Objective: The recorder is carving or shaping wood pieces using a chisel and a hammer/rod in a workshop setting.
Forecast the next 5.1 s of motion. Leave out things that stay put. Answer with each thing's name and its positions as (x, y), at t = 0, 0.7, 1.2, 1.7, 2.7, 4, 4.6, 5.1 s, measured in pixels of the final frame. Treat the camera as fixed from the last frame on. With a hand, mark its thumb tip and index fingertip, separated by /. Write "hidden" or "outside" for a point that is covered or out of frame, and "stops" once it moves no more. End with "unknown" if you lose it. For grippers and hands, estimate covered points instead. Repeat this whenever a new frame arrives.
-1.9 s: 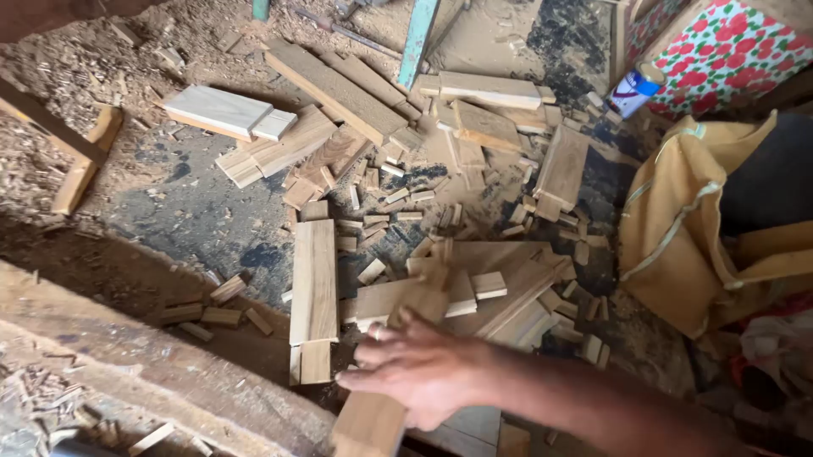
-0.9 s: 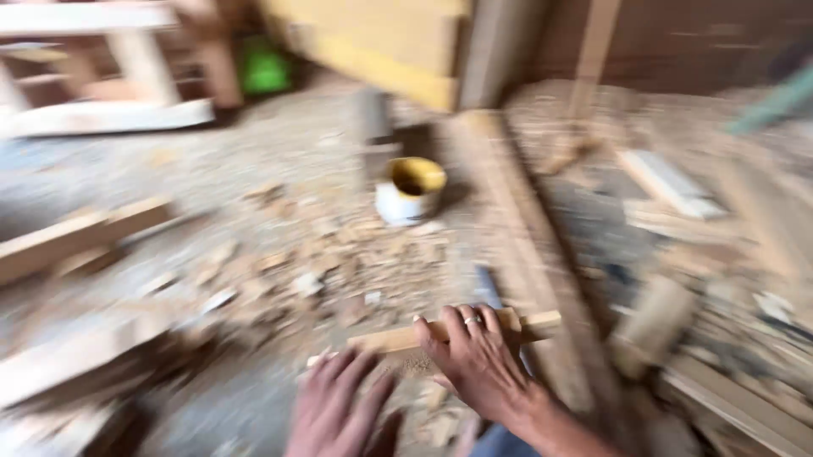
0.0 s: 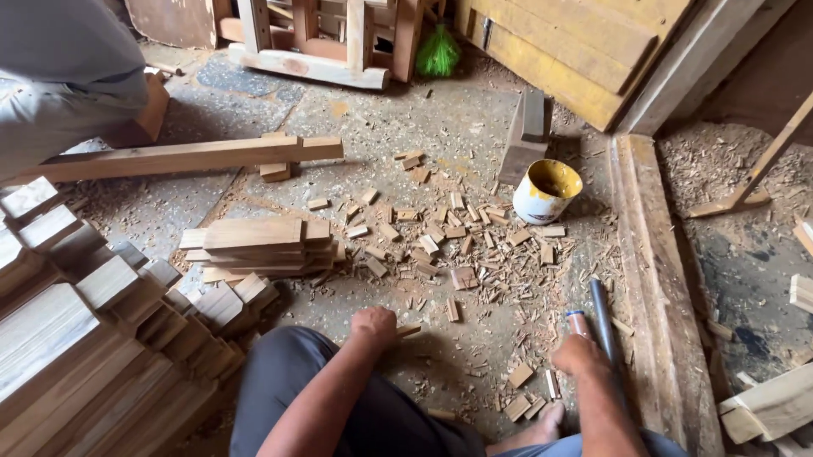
wooden-handled chisel with blue bands: (581, 335) (594, 359) (587, 359) (562, 311) (397, 270) (399, 274) (402, 294) (400, 282)
dark metal rod: (606, 336) (606, 336) (606, 336) (606, 336) (607, 350) (587, 178) (488, 139) (469, 274)
left hand: (391, 329)/(386, 325) (423, 286)/(423, 284) (422, 302)/(418, 297) (434, 292)/(433, 292) (427, 276)/(419, 262) (425, 280)/(419, 273) (429, 296)/(413, 300) (427, 290)/(415, 290)
right hand: (557, 358)/(566, 351) (562, 363)/(574, 368) (587, 371)/(615, 371) (550, 322)/(575, 312) (577, 359)/(580, 352) (555, 259)/(556, 249) (493, 246)/(508, 192) (489, 352)/(490, 304)

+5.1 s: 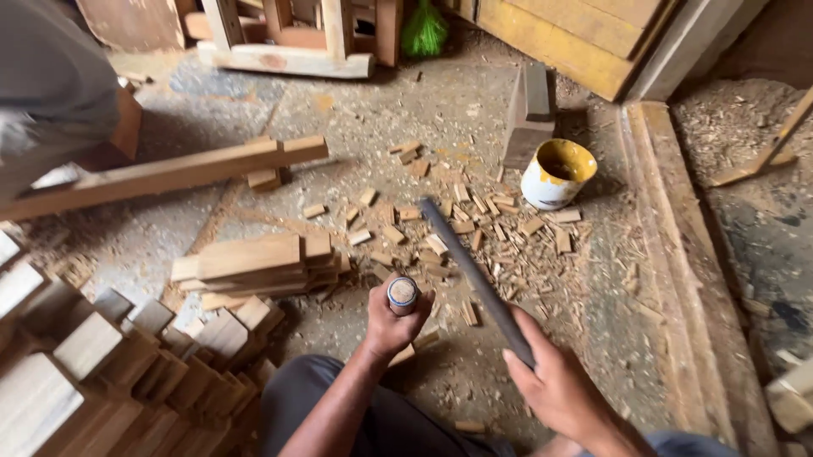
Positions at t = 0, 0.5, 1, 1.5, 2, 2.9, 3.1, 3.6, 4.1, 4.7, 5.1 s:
wooden-handled chisel with blue bands: (403, 298) (473, 280) (439, 279) (357, 336) (356, 337) (354, 338) stops
dark metal rod: (478, 282) (686, 272) (535, 287) (398, 183) hidden (344, 323) (369, 314) (322, 270) (285, 236) (339, 335) (287, 329)
left hand: (433, 298)/(419, 299) (505, 281)/(491, 270) (457, 279)/(446, 265) (372, 320)/(357, 323) (374, 336)/(371, 317) (387, 325)/(381, 317) (378, 328)/(370, 325) (378, 328)/(365, 326) (387, 336)/(374, 307) (385, 328)/(376, 320) (381, 334)/(374, 314)
right hand: (506, 362)/(503, 309) (633, 323)/(647, 289) (539, 350)/(554, 307) (451, 315)/(443, 259) (300, 249)/(308, 163) (437, 319)/(431, 314) (475, 336)/(458, 332) (449, 333)/(449, 315) (402, 310)/(400, 284) (447, 335)/(438, 339) (423, 331)/(425, 329)

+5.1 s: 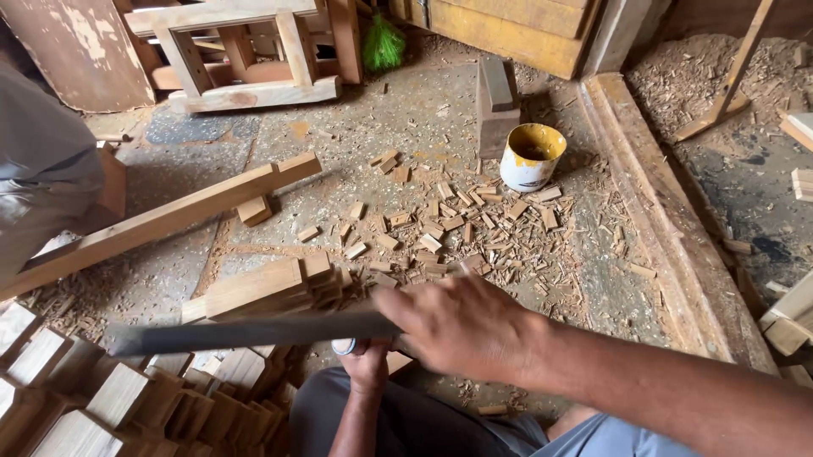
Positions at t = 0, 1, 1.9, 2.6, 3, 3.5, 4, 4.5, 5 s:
wooden-handled chisel with blue bands: (353, 345) (407, 343) (522, 291) (428, 299) (396, 274) (395, 273) (397, 280) (402, 299) (403, 312)
dark metal rod: (273, 331) (446, 311) (544, 276) (492, 278) (550, 265) (537, 283) (519, 230) (443, 277) (635, 118)
left hand: (382, 334)/(373, 316) (438, 338)/(419, 332) (404, 373)/(412, 343) (456, 287)/(441, 280) (425, 264)/(410, 266) (424, 263)/(409, 260) (425, 272)/(412, 277) (427, 293)/(418, 295) (434, 303)/(421, 310)
right hand: (408, 318)/(410, 315) (473, 385)/(465, 342) (530, 327)/(530, 315) (485, 345)/(497, 324) (527, 339)/(541, 325) (522, 348)/(534, 333) (513, 324)/(523, 306) (489, 288)/(491, 283) (514, 198)/(523, 216)

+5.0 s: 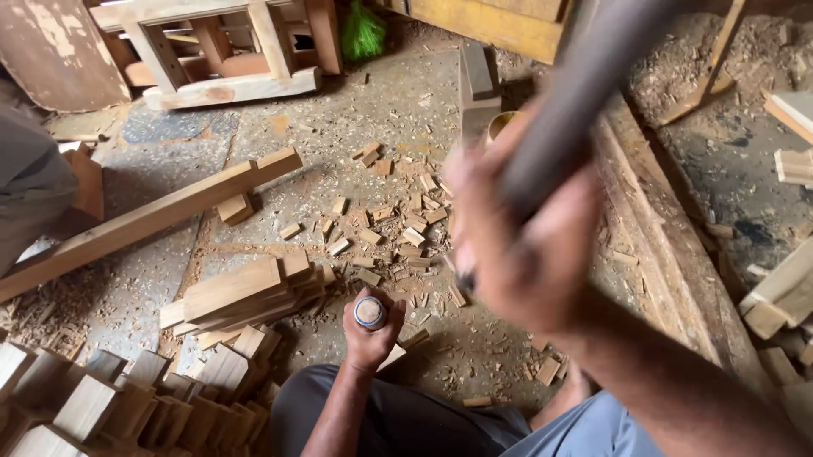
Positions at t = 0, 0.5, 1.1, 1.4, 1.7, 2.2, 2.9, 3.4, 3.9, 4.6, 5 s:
short wooden plank with tenon ends: (394, 354) (394, 354) hidden hidden hidden hidden hidden (306, 309) (347, 345) (373, 360) (373, 360)
wooden-handled chisel with blue bands: (370, 315) (369, 316) (445, 277) (481, 278) (484, 279) (457, 281) (529, 273) (513, 283) (508, 284) (486, 309) (407, 303)
dark metal rod: (565, 114) (542, 117) (544, 270) (632, 236) (607, 253) (529, 273) (556, 259) (537, 268) (529, 268) (504, 267) (512, 235)
left hand: (402, 304)/(388, 311) (401, 305)/(388, 309) (468, 288)/(458, 259) (507, 281)/(496, 264) (510, 284)/(500, 271) (480, 290)/(474, 268) (398, 304)/(388, 301) (277, 289)/(265, 276) (258, 410)/(256, 408) (328, 382)/(315, 361) (427, 287)/(409, 258)
right hand: (446, 205)/(457, 223) (451, 223)/(468, 243) (529, 317)/(541, 316) (592, 284)/(607, 283) (577, 294)/(588, 293) (511, 318)/(510, 305) (524, 296)/(528, 283) (510, 305)/(513, 294) (508, 307)/(512, 298) (486, 331)/(491, 311) (455, 293)/(459, 275)

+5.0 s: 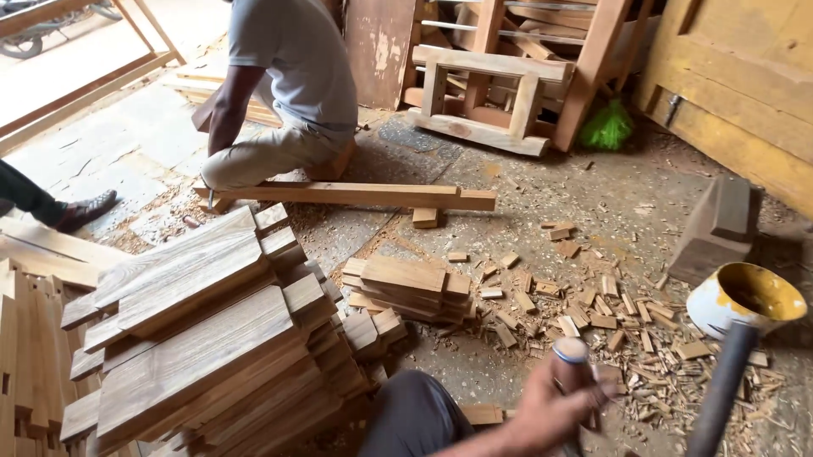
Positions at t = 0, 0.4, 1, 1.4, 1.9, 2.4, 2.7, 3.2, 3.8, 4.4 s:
wooden-handled chisel with blue bands: (573, 387) (514, 334) (522, 332) (517, 329) (533, 345) (536, 366) (527, 373) (522, 367) (629, 383) (628, 398)
dark metal rod: (718, 400) (709, 452) outside outside (663, 447) outside (553, 366) (560, 367) outside outside
left hand: (607, 385)/(594, 350) (543, 340)/(535, 332) (552, 336)/(537, 329) (545, 335)/(538, 319) (558, 350)/(548, 345) (562, 371)/(551, 372) (552, 378)/(551, 372) (554, 378)/(546, 371) (669, 402)/(654, 378) (671, 415)/(657, 402)
right hand: (614, 415)/(625, 401) outside outside outside outside (787, 305)/(788, 319) (618, 434)/(621, 429) (638, 434)/(627, 427) outside outside

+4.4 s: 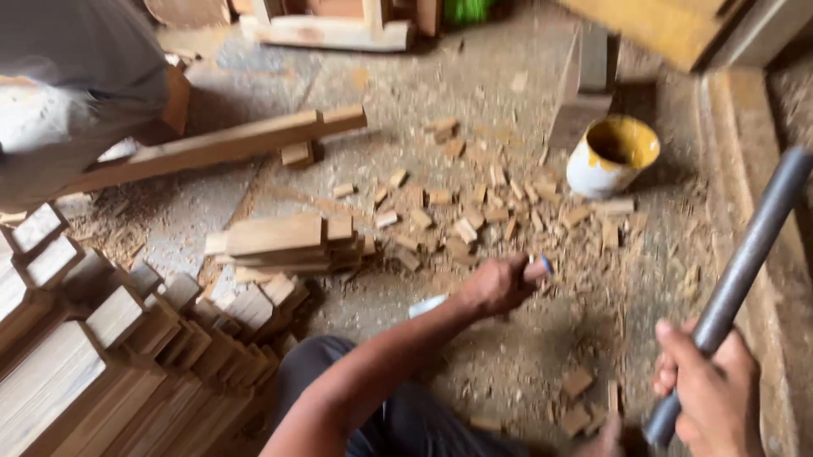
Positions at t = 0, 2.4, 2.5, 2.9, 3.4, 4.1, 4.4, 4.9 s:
wooden-handled chisel with blue bands: (502, 282) hidden hidden (348, 315) (363, 313) (361, 307) (346, 316) (369, 319)
dark metal rod: (730, 292) hidden (461, 295) (547, 308) (420, 168) (372, 337) (209, 105) (380, 275)
left hand: (538, 284)/(526, 276) (453, 213)/(436, 195) (419, 241)/(399, 229) (361, 300)/(346, 303) (384, 297)/(370, 303) (393, 293)/(379, 294) (389, 301)/(379, 276) (384, 301)/(377, 301)

